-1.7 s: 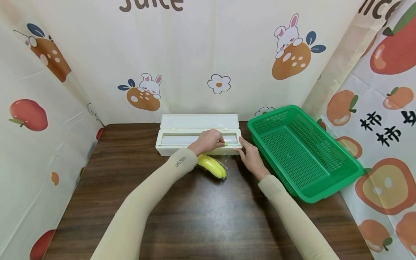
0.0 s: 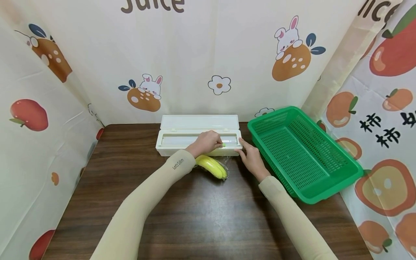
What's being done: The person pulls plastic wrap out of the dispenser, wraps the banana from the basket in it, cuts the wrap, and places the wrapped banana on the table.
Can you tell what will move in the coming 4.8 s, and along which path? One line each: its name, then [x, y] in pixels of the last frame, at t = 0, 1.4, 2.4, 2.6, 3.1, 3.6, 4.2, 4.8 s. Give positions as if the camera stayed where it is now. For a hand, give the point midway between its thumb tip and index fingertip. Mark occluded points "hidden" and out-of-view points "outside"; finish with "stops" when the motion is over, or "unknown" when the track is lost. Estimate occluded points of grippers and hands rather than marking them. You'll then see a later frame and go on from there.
small green slide cutter: [224, 144] [220, 145] [216, 145] [216, 145] [213, 145] [211, 145] [209, 145] [206, 145]
left hand: [223, 147] [220, 147] [215, 147] [215, 147] [212, 146] [210, 146] [208, 146] [204, 146]

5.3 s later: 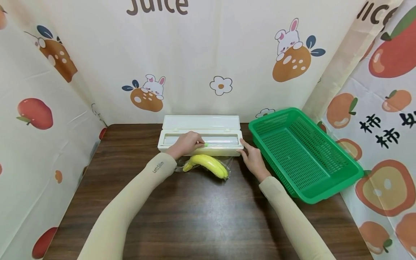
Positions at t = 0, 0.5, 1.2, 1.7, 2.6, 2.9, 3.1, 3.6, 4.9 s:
small green slide cutter: [206, 144] [205, 144] [205, 144] [203, 144] [201, 144] [200, 145] [199, 145] [194, 144] [189, 145]
left hand: [205, 145] [204, 145] [203, 146] [202, 146] [199, 146] [198, 145] [197, 145] [193, 145] [187, 145]

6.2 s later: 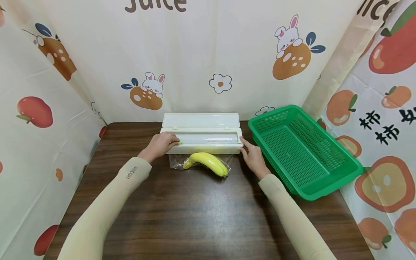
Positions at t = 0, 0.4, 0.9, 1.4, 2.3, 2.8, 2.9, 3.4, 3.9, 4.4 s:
small green slide cutter: [181, 143] [180, 143] [180, 142] [177, 143] [170, 143] [169, 143] [167, 143] [164, 143] [162, 142] hidden
left hand: [179, 144] [178, 143] [177, 144] [174, 144] [166, 144] [165, 143] [164, 143] [161, 143] [158, 143] [168, 142]

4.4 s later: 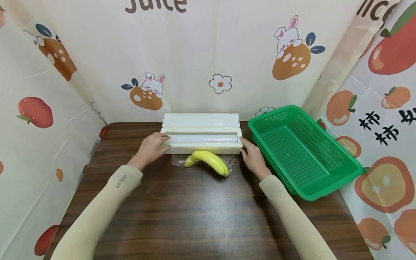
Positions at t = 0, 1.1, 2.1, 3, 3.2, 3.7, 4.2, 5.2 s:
plastic-wrapped yellow banana bunch: [209, 158] [209, 158] [209, 158] [208, 158] [208, 157] [208, 157] [209, 159] [207, 173]
left hand: [168, 142] [180, 155] [184, 167] [181, 163] [182, 162] [188, 161] [189, 163] [198, 152]
right hand: [241, 143] [232, 159] [226, 176] [224, 171] [224, 170] [224, 171] [225, 172] [214, 195]

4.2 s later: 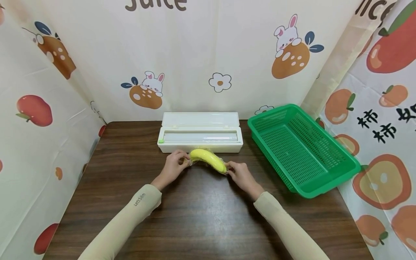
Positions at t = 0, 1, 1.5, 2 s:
plastic-wrapped yellow banana bunch: [209, 157] [207, 171] [210, 178] [211, 180]
left hand: [189, 161] [198, 151] [208, 154] [206, 155]
right hand: [225, 170] [214, 194] [211, 205] [221, 184]

